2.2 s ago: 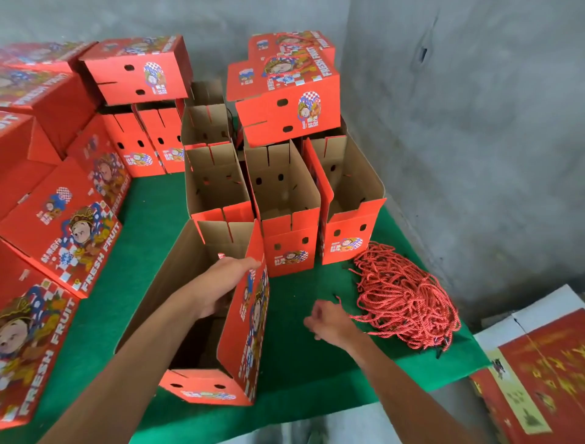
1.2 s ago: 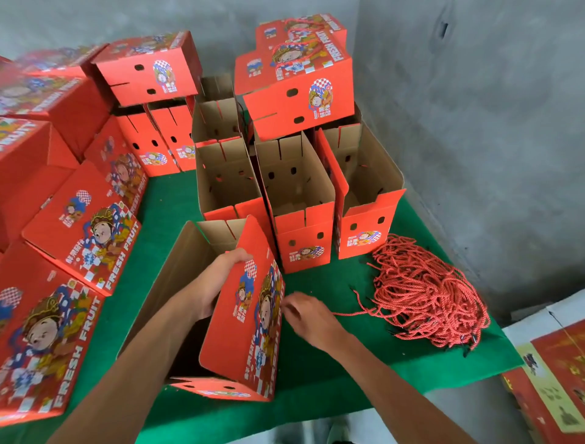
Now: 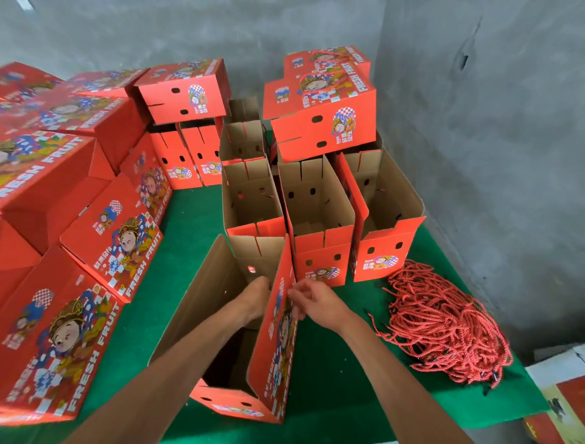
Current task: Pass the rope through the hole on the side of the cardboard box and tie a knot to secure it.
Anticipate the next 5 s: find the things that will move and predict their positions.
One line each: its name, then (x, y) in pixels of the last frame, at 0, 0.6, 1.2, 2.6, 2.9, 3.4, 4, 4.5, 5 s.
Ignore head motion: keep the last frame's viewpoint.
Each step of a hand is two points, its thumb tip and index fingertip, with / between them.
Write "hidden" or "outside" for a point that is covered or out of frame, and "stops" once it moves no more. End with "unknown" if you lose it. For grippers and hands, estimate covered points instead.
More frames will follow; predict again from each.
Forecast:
red cardboard fruit box: (236, 330) (230, 322) (230, 322) (227, 320) (220, 326) (221, 321) (201, 320) (243, 306) (193, 342)
red rope: (377, 333) (321, 224) (309, 266) (284, 327) (276, 330) (280, 320) (269, 322) hidden hidden
red rope: hidden hidden hidden hidden hidden hidden hidden (376, 323) (351, 327)
left hand: (280, 293)/(279, 300) (341, 238)/(341, 236) (314, 249)/(312, 246) (231, 290)/(244, 302) (233, 282)/(251, 302) (280, 334)/(278, 332) (257, 320)/(261, 324) (284, 376)/(266, 355) (260, 324)/(249, 335)
right hand: (288, 293)/(292, 299) (328, 186)/(320, 180) (310, 236)/(306, 238) (265, 324)/(265, 336) (259, 331)/(261, 343) (269, 324)/(270, 338) (272, 323)/(274, 335) (372, 332)/(371, 324) (347, 329)/(354, 334)

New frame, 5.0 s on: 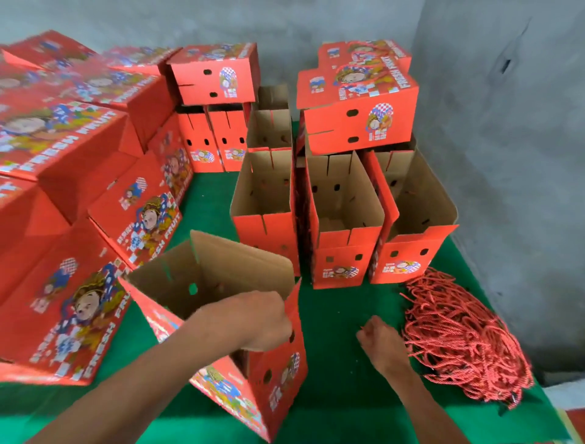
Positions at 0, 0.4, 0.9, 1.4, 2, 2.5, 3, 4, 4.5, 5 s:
red cardboard fruit box: (224, 330) (276, 329) (263, 334) (274, 341) (278, 337) (276, 334) (274, 332) (277, 331) (264, 332) (251, 332)
red rope: (366, 330) (397, 346) (404, 351) (397, 346) (400, 327) (406, 336) (376, 308) (354, 328) (316, 364) (298, 333)
left hand: (282, 317)/(269, 327) (341, 267)/(323, 278) (307, 318)/(302, 320) (317, 305)/(320, 303) (326, 284)/(322, 304) unknown
right hand: (361, 331)/(368, 336) (346, 316)/(344, 319) (358, 311)/(355, 324) (327, 323)/(331, 329) (328, 310)/(329, 312) (325, 309)/(329, 325) (429, 304)/(434, 324) (374, 374)/(379, 370) (303, 364)/(306, 366) (289, 346)/(294, 351)

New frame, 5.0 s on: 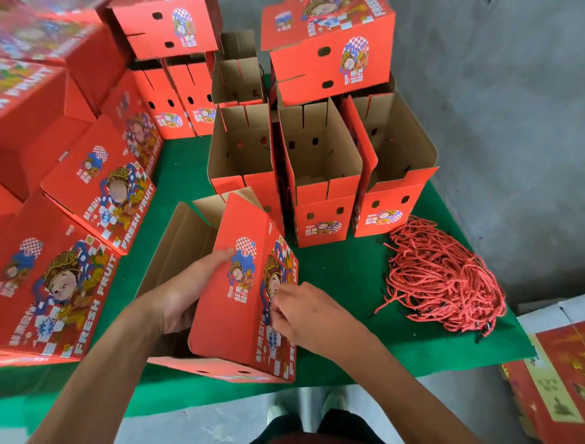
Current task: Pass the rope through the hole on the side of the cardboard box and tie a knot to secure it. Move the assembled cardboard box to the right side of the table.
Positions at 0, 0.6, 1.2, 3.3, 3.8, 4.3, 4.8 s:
red cardboard fruit box: (229, 291) (221, 293) (163, 270) (366, 113) (357, 101) (352, 116) (363, 103)
left hand: (240, 253)/(252, 275) (267, 297)/(264, 312) (214, 233)/(211, 250) (330, 134)/(318, 122) (329, 124)/(320, 123) (315, 131)/(307, 129) (263, 90)/(266, 88)
right hand: (272, 301)/(278, 305) (274, 299)/(271, 304) (186, 266)/(180, 249) (387, 188)/(385, 180) (377, 161)/(372, 153) (367, 175)/(364, 164) (291, 100)/(289, 79)

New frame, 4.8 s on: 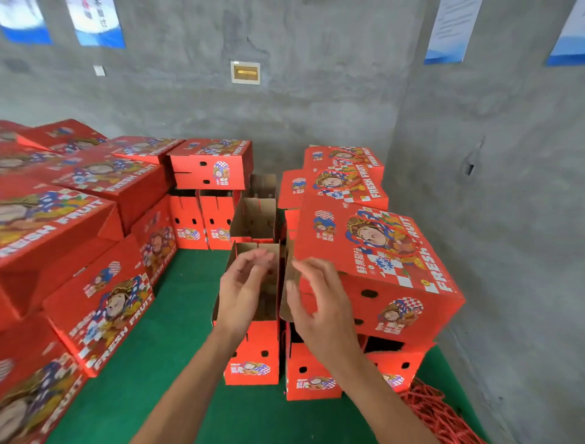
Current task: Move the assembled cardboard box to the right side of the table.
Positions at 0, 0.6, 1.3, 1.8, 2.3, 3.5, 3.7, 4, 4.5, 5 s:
red cardboard fruit box: (212, 164) (212, 164) (214, 158) (214, 150) (131, 198) outside outside outside outside outside
left hand: (270, 261)/(274, 257) (164, 167)/(168, 168) (187, 150)/(181, 165) (176, 121)/(183, 126) (132, 138)/(129, 149) (194, 409)/(176, 418) (205, 382)/(206, 400) (195, 405)/(203, 408) outside/(208, 410) outside
right hand: (293, 280)/(294, 261) (188, 170)/(200, 165) (231, 151)/(251, 156) (245, 133)/(254, 146) (185, 247)/(180, 246) outside outside outside outside outside

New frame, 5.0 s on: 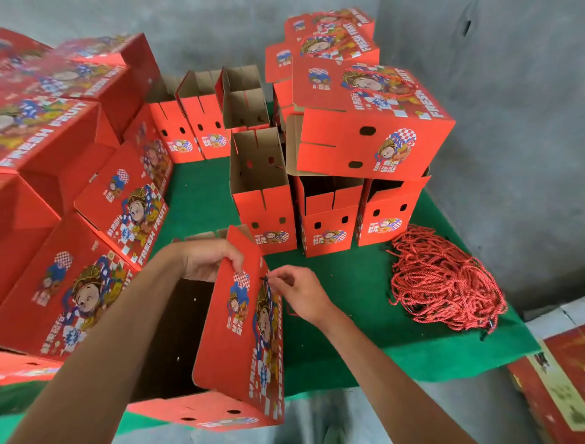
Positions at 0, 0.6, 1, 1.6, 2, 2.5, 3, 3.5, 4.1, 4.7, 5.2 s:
red cardboard fruit box: (210, 334) (212, 337) (206, 333) (208, 332) (205, 328) (195, 319) (193, 322) (198, 319) (209, 319) (201, 319) (179, 292)
red rope: (288, 307) (338, 315) (333, 314) (306, 314) (272, 309) (267, 306) (245, 312) (258, 316) (270, 309) (270, 309) hidden
red rope: hidden hidden hidden hidden hidden hidden hidden hidden (397, 286) (377, 295) (381, 304)
left hand: (244, 274)/(258, 270) (251, 235)/(267, 282) (261, 297)/(261, 298) (267, 259)/(260, 300) (234, 316)/(246, 313) (206, 304)/(215, 303) (195, 274)/(219, 299) (253, 330)/(254, 338) (242, 302)/(254, 317) (132, 304)/(172, 290) (221, 293)/(198, 298)
right hand: (270, 280)/(267, 280) (271, 292)/(266, 300) (255, 290)/(254, 295) (359, 319)/(360, 313) (269, 330)/(266, 325) (248, 328)/(247, 328) (235, 320)/(233, 322) (253, 327)/(249, 334) (381, 300)/(382, 291) (328, 292)/(325, 290) (324, 272)/(315, 269)

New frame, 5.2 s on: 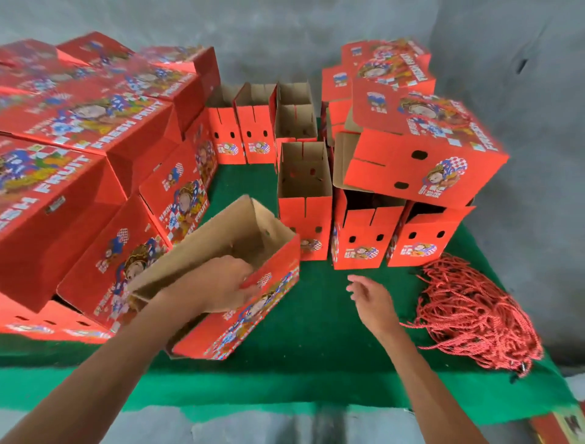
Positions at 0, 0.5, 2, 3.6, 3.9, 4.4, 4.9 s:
red cardboard fruit box: (224, 279) (254, 305) (282, 316) hidden hidden (280, 314) (234, 298)
red rope: (411, 325) (368, 340) (358, 336) (328, 333) (331, 324) (338, 330) (298, 298)
left hand: (263, 287)/(240, 288) (277, 269)/(295, 264) (317, 275)/(315, 282) unknown
right hand: (356, 285)/(347, 281) (306, 283)/(302, 284) (381, 336)/(380, 333) (305, 330)/(304, 336) (315, 333)/(316, 346) (315, 332)/(318, 320) (250, 356)/(281, 295)

